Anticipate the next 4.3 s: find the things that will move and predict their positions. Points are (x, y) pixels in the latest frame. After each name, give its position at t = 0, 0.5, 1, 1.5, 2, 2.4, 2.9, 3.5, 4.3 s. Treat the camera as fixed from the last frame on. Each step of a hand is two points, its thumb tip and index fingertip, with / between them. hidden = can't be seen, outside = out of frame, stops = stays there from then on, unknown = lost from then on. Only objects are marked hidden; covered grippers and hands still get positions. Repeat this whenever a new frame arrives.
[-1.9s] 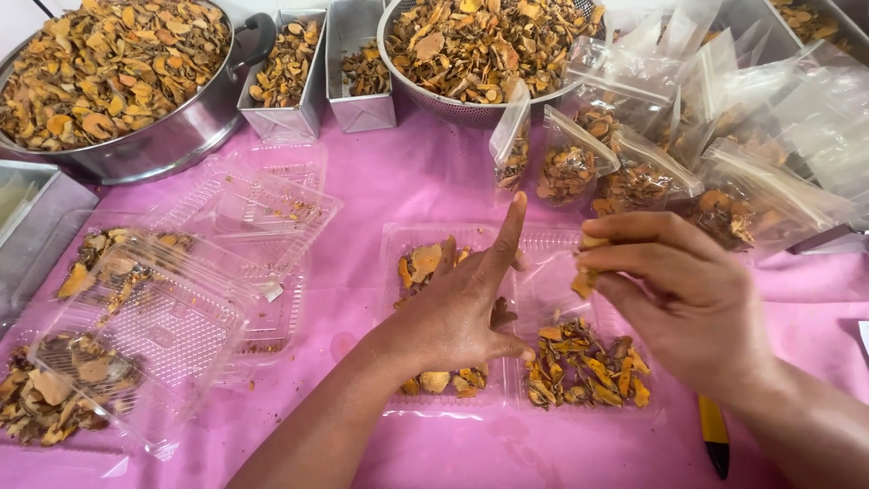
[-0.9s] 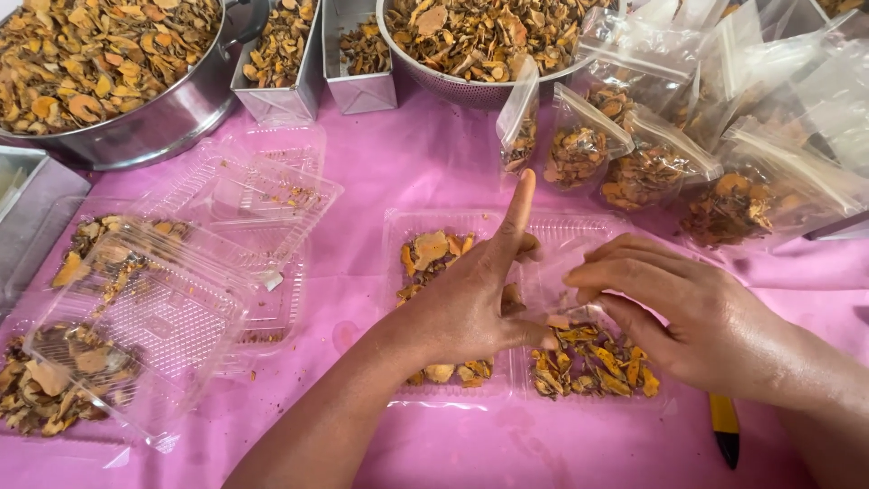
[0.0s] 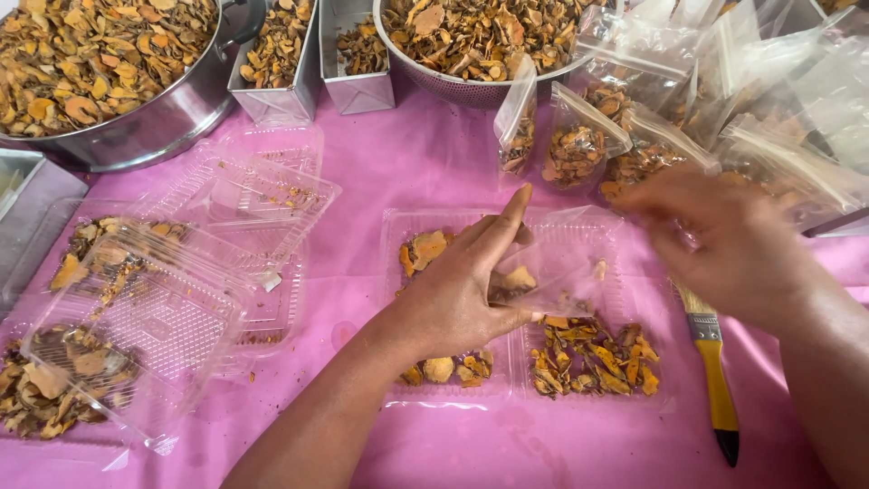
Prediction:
clear plastic zip bag: (550, 269) (552, 275) (550, 274) (546, 281) (541, 278) (539, 254) (540, 255) (545, 271) (543, 271)
left hand: (541, 316)/(520, 185) (542, 335)/(524, 178) (538, 332)/(525, 183) (545, 330)/(524, 179) (552, 329)/(527, 182) (542, 316)/(498, 155) (541, 315)/(502, 155) (544, 331)/(513, 171) (547, 338)/(506, 171)
right hand: (648, 222)/(618, 211) (622, 327)/(517, 312) (671, 306)/(643, 275) (595, 280)/(586, 261) (601, 288)/(568, 276) (620, 266)/(606, 255) (614, 264)/(568, 273) (613, 254)/(603, 251) (602, 293)/(598, 305)

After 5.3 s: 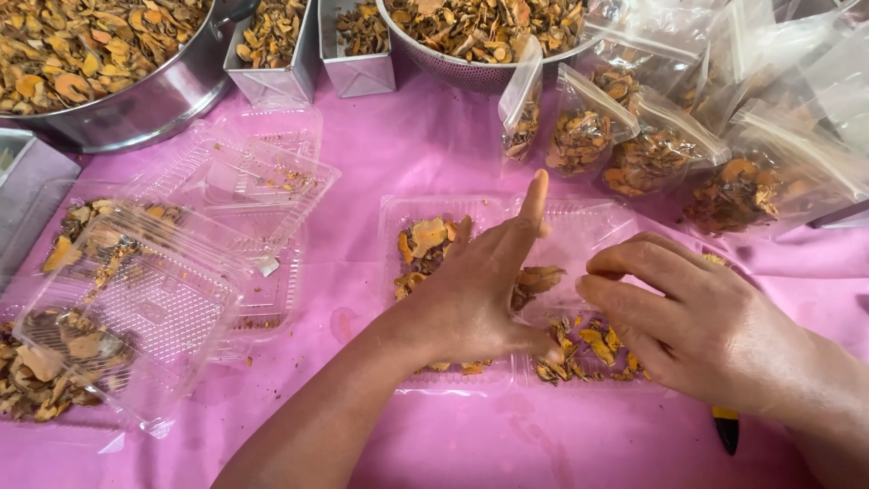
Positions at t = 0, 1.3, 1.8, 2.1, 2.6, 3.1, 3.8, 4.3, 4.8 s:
clear plastic zip bag: (557, 265) (551, 255) (543, 248) (534, 247) (533, 248) (529, 241) (524, 243) (522, 247) (528, 259)
bunch of small dried turmeric pieces: (587, 350) (568, 338) (559, 339) (553, 344) (553, 344) (553, 344) (537, 349) (550, 354) (563, 350)
left hand: (568, 362)/(536, 175) (540, 313)/(515, 147) (533, 305)/(501, 138) (523, 303)/(490, 129) (532, 309)/(505, 140) (531, 302)/(487, 139) (523, 299)/(477, 126) (511, 307)/(480, 129) (507, 316)/(495, 138)
right hand: (623, 291)/(584, 290) (653, 324)/(538, 304) (584, 320)/(551, 329) (641, 296)/(619, 275) (563, 221)/(540, 190) (576, 226)/(551, 201) (550, 348)/(528, 327) (570, 334)/(548, 333) (583, 324)/(560, 314)

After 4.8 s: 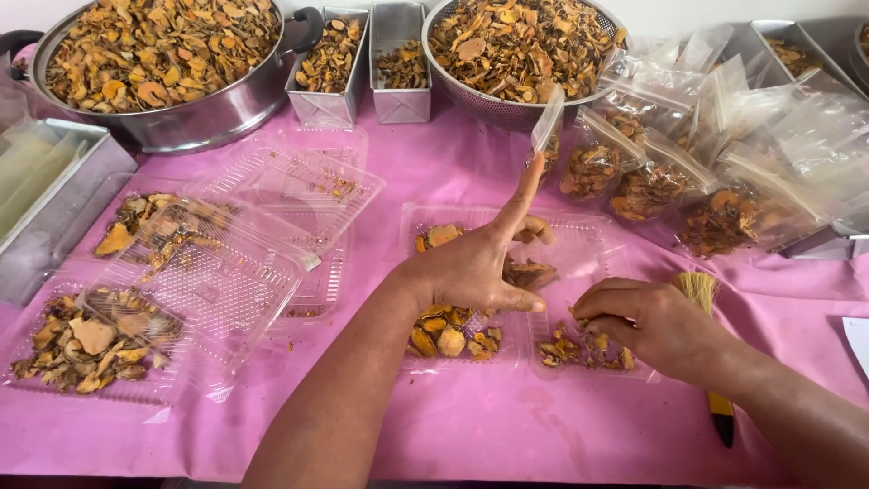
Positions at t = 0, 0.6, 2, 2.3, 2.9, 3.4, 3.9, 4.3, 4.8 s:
clear plastic zip bag: (557, 258) (551, 274) (539, 264) (537, 268) (521, 250) (475, 220) (525, 215) (501, 220) (514, 221)
bunch of small dried turmeric pieces: (584, 340) (593, 303) (588, 257) (523, 293) (509, 276) (476, 253) (518, 259) (493, 264) (502, 261)
left hand: (535, 310)/(535, 157) (543, 261)/(559, 200) (539, 234)/(546, 231) (539, 236)/(543, 233) (514, 213)/(523, 208) (490, 182)/(494, 175) stops
right hand: (594, 327)/(574, 319) (584, 294)/(569, 286) (601, 257)/(596, 248) (591, 268)/(579, 254) (625, 277)/(604, 243) (570, 356)/(546, 325) (574, 331)/(557, 325) (582, 353)/(559, 345) (611, 367)/(569, 331)

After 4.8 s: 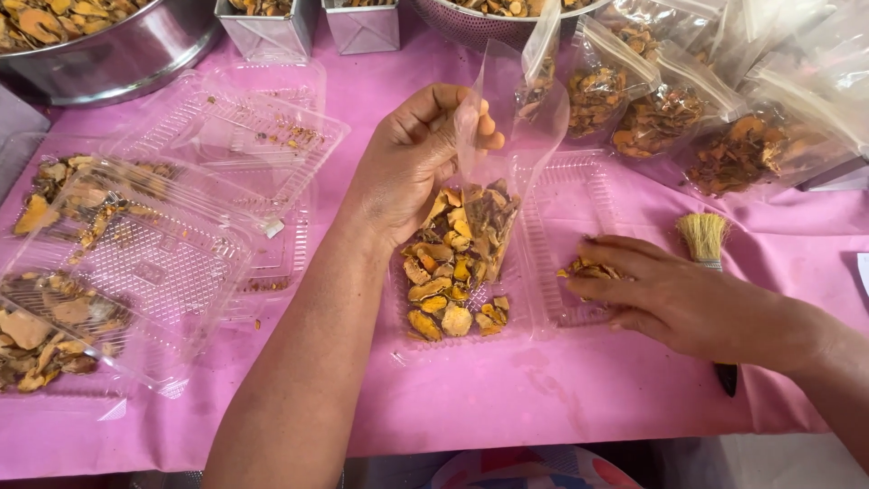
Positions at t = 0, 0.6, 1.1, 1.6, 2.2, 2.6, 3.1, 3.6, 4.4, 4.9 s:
clear plastic zip bag: (502, 163) (520, 172) (523, 191) (517, 203) (528, 208) (537, 214) stops
bunch of small dried turmeric pieces: (489, 217) (508, 223) (511, 230) (507, 239) (517, 238) stops
left hand: (472, 115)/(479, 108) (482, 129)/(490, 124) (501, 137)/(510, 138) (513, 151)/(523, 154) (518, 153)/(527, 156) (520, 160)/(527, 158) (512, 153)/(519, 153) (511, 151)/(519, 152) (509, 152)/(517, 150) (514, 154)/(521, 156)
right hand: (611, 320)/(566, 284) (609, 295)/(575, 293) (666, 204)/(662, 190) (557, 166)/(539, 143) (634, 155)/(623, 143) (679, 299)/(573, 289) (633, 315)/(589, 267) (649, 303)/(581, 297) (676, 302)/(608, 308) (659, 201)/(671, 166)

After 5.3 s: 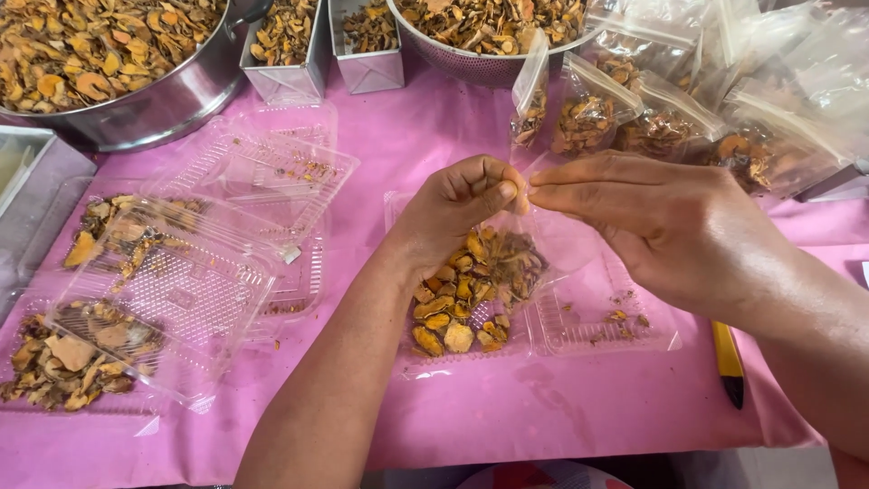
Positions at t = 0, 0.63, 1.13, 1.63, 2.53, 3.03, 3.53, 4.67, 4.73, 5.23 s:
right hand: (585, 205)/(537, 196) (638, 321)/(609, 297) (633, 315)/(637, 329) (644, 306)/(649, 319) (593, 321)/(571, 326) (589, 334)/(574, 341) (641, 318)/(638, 342) (657, 309)/(611, 307) (667, 308)/(612, 307) (674, 306)/(621, 310)

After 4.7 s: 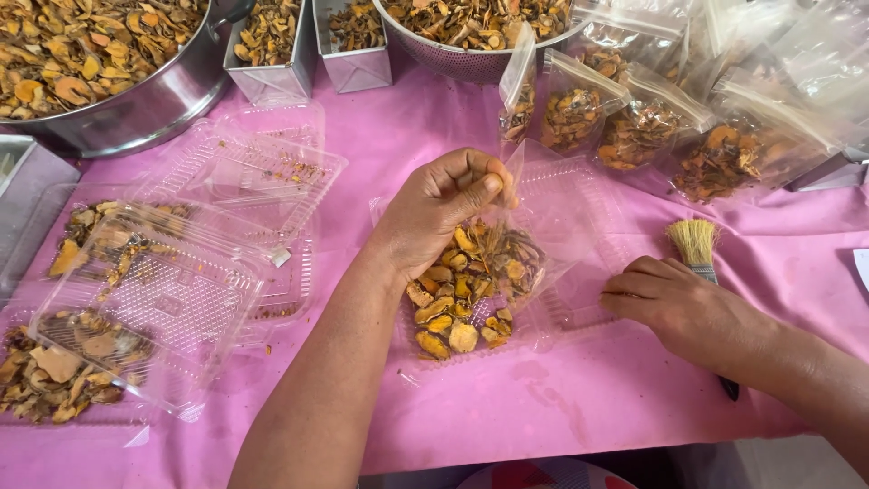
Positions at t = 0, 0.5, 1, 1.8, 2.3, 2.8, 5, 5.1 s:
clear plastic zip bag: (527, 238) (525, 237) (525, 238) (529, 236) (533, 243) (533, 242) outside (866, 13)
bunch of small dried turmeric pieces: (516, 265) (514, 263) (516, 263) (517, 267) (521, 270) (521, 269) outside (853, 28)
left hand: (501, 183)/(506, 185) (499, 182)/(503, 185) (503, 187)/(510, 187) (509, 191)/(515, 195) (504, 193)/(512, 194) (507, 193)/(515, 196) (560, 243)/(571, 240) (556, 258)/(571, 256)
right hand: (656, 303)/(602, 303) (664, 301)/(611, 306) (669, 209)/(648, 216) (665, 230)/(640, 227) (651, 296)/(620, 298) (634, 287)/(632, 290) outside outside

